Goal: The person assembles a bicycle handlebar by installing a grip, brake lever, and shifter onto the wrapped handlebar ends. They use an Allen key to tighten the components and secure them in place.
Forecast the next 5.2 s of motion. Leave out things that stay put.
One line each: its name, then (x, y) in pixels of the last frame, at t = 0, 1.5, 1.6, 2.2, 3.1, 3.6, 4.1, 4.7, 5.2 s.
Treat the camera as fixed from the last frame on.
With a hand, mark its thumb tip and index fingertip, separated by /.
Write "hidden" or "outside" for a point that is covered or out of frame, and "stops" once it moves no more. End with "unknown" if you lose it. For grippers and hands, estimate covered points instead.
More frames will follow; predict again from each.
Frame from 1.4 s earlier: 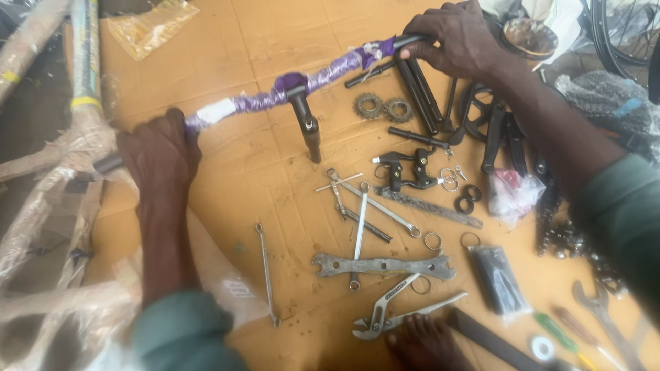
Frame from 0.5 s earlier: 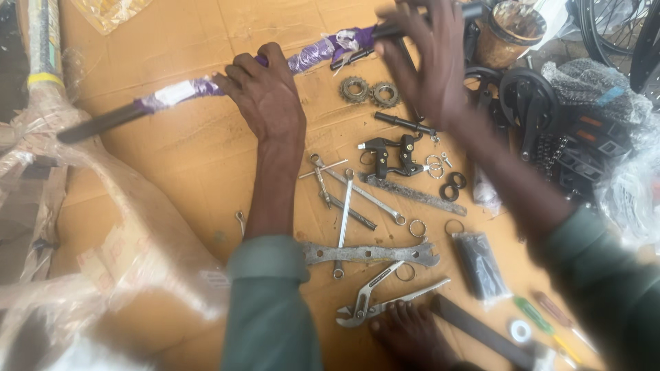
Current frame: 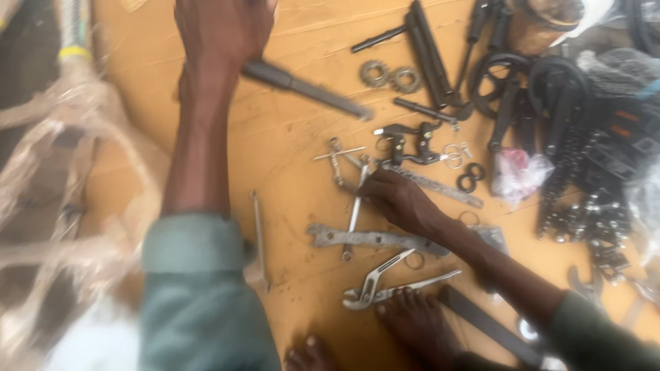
handlebar with purple wrap and stem: (253, 64) (254, 38) (249, 37) (274, 26) (268, 30) (226, 56) (242, 45) (260, 35) (270, 32)
offset ring spanner: (355, 214) (422, 182) (424, 176) (381, 73) (327, 29) (340, 85) (275, 133) (291, 141) (306, 35)
left hand: (254, 9)/(240, 8) (262, 28)/(252, 37) (256, 21)/(246, 35) (285, 6)/(276, 31) (283, 12)/(280, 37) (241, 35)/(241, 58) (252, 32)/(251, 63) (265, 12)/(272, 41) outside/(263, 26)
right hand: (372, 201)/(364, 194) (452, 180)/(428, 179) (465, 172)/(448, 171) (381, 84)/(372, 79) (315, 278)/(327, 261) (388, 82)/(392, 90) (250, 178)/(250, 175) (295, 141)/(291, 144) (340, 45)/(355, 28)

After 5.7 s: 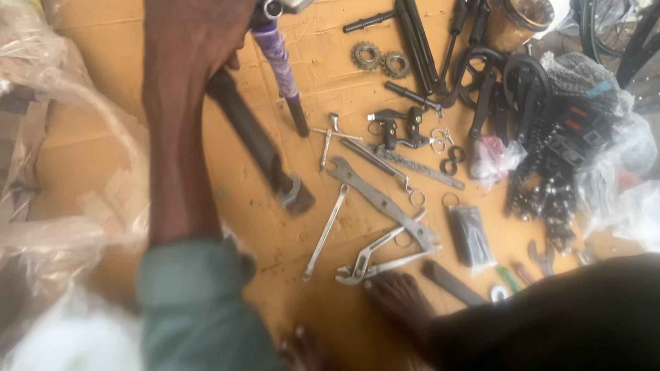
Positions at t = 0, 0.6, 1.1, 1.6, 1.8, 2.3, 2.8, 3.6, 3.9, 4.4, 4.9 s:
handlebar with purple wrap and stem: (265, 26) (239, 2) outside outside outside (251, 26) (244, 18) outside (261, 5) (272, 7) (274, 5)
offset ring spanner: (290, 64) (272, 102) (282, 88) (326, 10) (318, 2) (366, 5) (291, 116) (273, 109) (328, 55) (330, 22) (326, 15)
left hand: outside/(240, 2) outside/(248, 8) outside/(261, 14) outside/(276, 14) outside/(283, 21) (273, 0)/(260, 44) outside/(271, 46) outside/(268, 25) outside/(252, 18) outside/(256, 2) outside/(277, 22)

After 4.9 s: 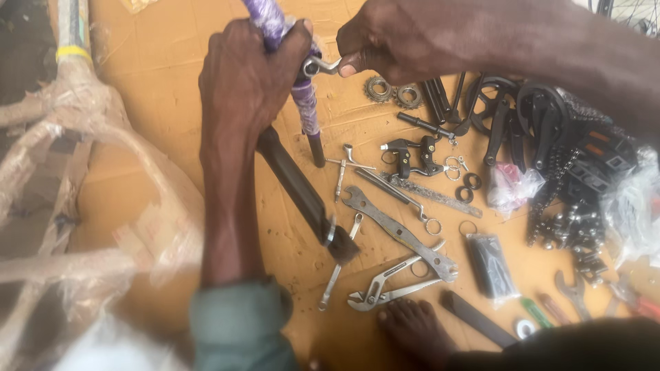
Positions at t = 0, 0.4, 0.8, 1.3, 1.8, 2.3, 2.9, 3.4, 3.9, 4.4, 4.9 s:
handlebar with purple wrap and stem: (291, 54) (256, 78) (218, 88) (253, 72) (267, 38) (264, 92) (281, 89) (277, 77) (275, 81) stops
offset ring spanner: (336, 66) (361, 59) (310, 145) (264, 134) (330, 219) (363, 244) stops
black brake lever: (428, 157) (428, 157) (428, 157) (428, 157) (428, 157) (428, 157) (428, 157) (412, 143) (415, 39) (406, 83) (403, 81)
black brake lever: (402, 154) (402, 154) (402, 154) (402, 154) (402, 154) (402, 154) (402, 154) (392, 146) (385, 109) (381, 122) (385, 121)
left hand: (300, 30)/(293, 67) (270, 48)/(261, 97) (242, 61)/(241, 110) (265, 45)/(254, 98) (291, 23)/(263, 45) (279, 90)/(260, 69) (414, 58)/(391, 55) (396, 54)/(368, 55) (419, 87)/(372, 19) (418, 76)/(368, 57) (418, 76)/(368, 52)
right hand: (357, 60)/(373, 59) (402, 53)/(415, 52) (331, 164)/(329, 164) (221, 188)/(214, 170) (337, 220)/(336, 203) (537, 115)/(520, 51) (423, 119)/(425, 87) (400, 162)/(404, 139) (391, 92)/(388, 83) (418, 108)/(368, 109) (408, 113)/(369, 113)

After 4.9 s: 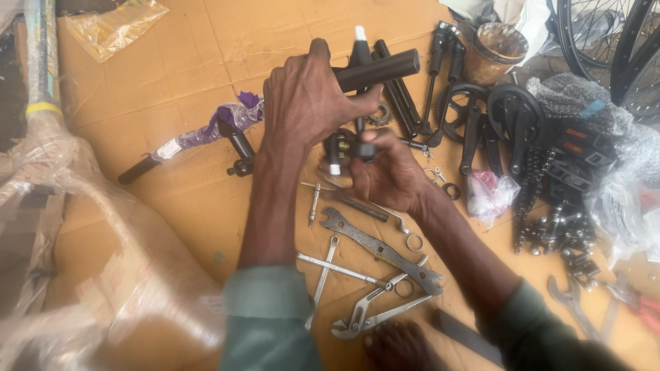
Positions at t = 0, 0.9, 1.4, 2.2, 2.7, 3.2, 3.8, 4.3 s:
black brake lever: (361, 103) (362, 66) (470, 40) (378, 50) hidden hidden hidden hidden
black brake lever: (336, 149) (322, 155) (321, 125) stops
clear plastic grip packet: (478, 276) (478, 276) (478, 276) (478, 276) (478, 276) (449, 237) (432, 43) (376, 86)
left hand: (378, 96)/(327, 76) (380, 90)/(324, 79) (346, 71)/(324, 71) (396, 103)/(312, 25) (328, 66)/(312, 39) (398, 48)/(375, 40) (413, 39)/(393, 11) (380, 74)/(357, 60)
right hand: (369, 135)/(336, 136) (334, 123)/(328, 123) (483, 59)/(468, 66) (398, 38)/(391, 20) (478, 199)/(473, 200) (446, 229)/(452, 187) (370, 101)/(392, 71) (385, 127)/(382, 113)

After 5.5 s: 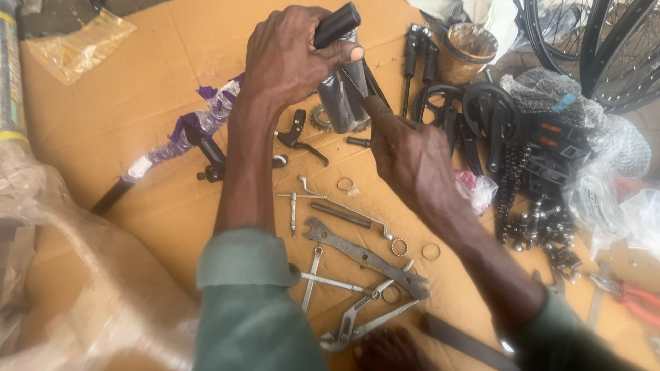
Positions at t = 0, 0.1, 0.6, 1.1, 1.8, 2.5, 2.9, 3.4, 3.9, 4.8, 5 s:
clear plastic grip packet: (344, 91) (341, 94) (351, 98) (340, 109) (350, 104) (337, 113) (361, 86) (372, 79) (341, 94) (347, 121) (343, 124)
black rubber grip: hidden hidden hidden hidden (359, 107) (365, 96) (358, 202) stops
black rubber grip: hidden hidden hidden hidden (338, 113) (325, 119) (341, 99) (365, 81) (339, 101) (332, 138) (341, 149)
worn flat metal blade: (363, 95) (363, 143) (347, 193) (354, 232) stops
left hand: (365, 62)/(338, 39) (367, 67)/(334, 44) (353, 56)/(330, 57) (360, 75)/(332, 51) (357, 94)/(340, 60) (349, 69)/(334, 44) (344, 63)/(335, 40) (348, 61)/(339, 38) (345, 56)/(330, 41) (335, 48)/(330, 25) (340, 48)/(332, 24)
right hand: (384, 131)/(369, 106) (374, 152)/(362, 134) (364, 200)/(365, 182) (348, 134)/(372, 93) (370, 79)/(369, 87) (356, 118)/(354, 113) (379, 155)/(367, 154) (393, 110)/(380, 103) (326, 143)/(335, 114) (371, 129)/(364, 124) (350, 137)/(346, 123)

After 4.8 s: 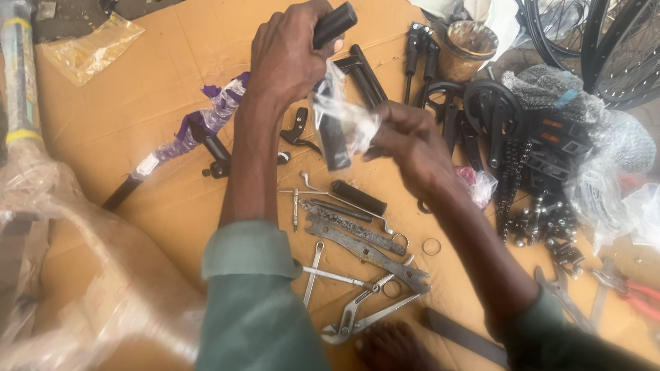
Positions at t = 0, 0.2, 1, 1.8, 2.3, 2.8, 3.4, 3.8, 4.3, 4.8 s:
handlebar with purple wrap and stem: (204, 124) (201, 125) (207, 132) (209, 129) (207, 129) (211, 132) (212, 137) (216, 137) (209, 118) (203, 130)
black brake lever: hidden hidden hidden (353, 76) (355, 76) (353, 83) (350, 92) (353, 94) (328, 73) hidden
clear plastic grip packet: (345, 115) (341, 119) (335, 169) (329, 98) (329, 98) (329, 98) (329, 98) (329, 98) (329, 98) hidden
black rubber grip: (333, 134) (342, 145) (372, 164) (400, 2) (414, 19) (427, 28) (421, 49) (426, 52) (425, 167) (289, 68)
left hand: (335, 46)/(330, 24) (340, 46)/(332, 23) (356, 62)/(338, 51) (355, 59)/(338, 55) (359, 62)/(338, 68) (350, 71)/(340, 81) (327, 83)/(298, 86) (329, 73)/(303, 96) (307, 66)/(300, 59) (296, 99)/(283, 63)
right hand: (370, 125)/(364, 120) (350, 134)/(346, 119) (356, 186)/(353, 175) outside outside (429, 43)/(415, 30) (443, 67)/(403, 32) (429, 78)/(415, 39) (399, 156)/(406, 157) (327, 94)/(307, 41)

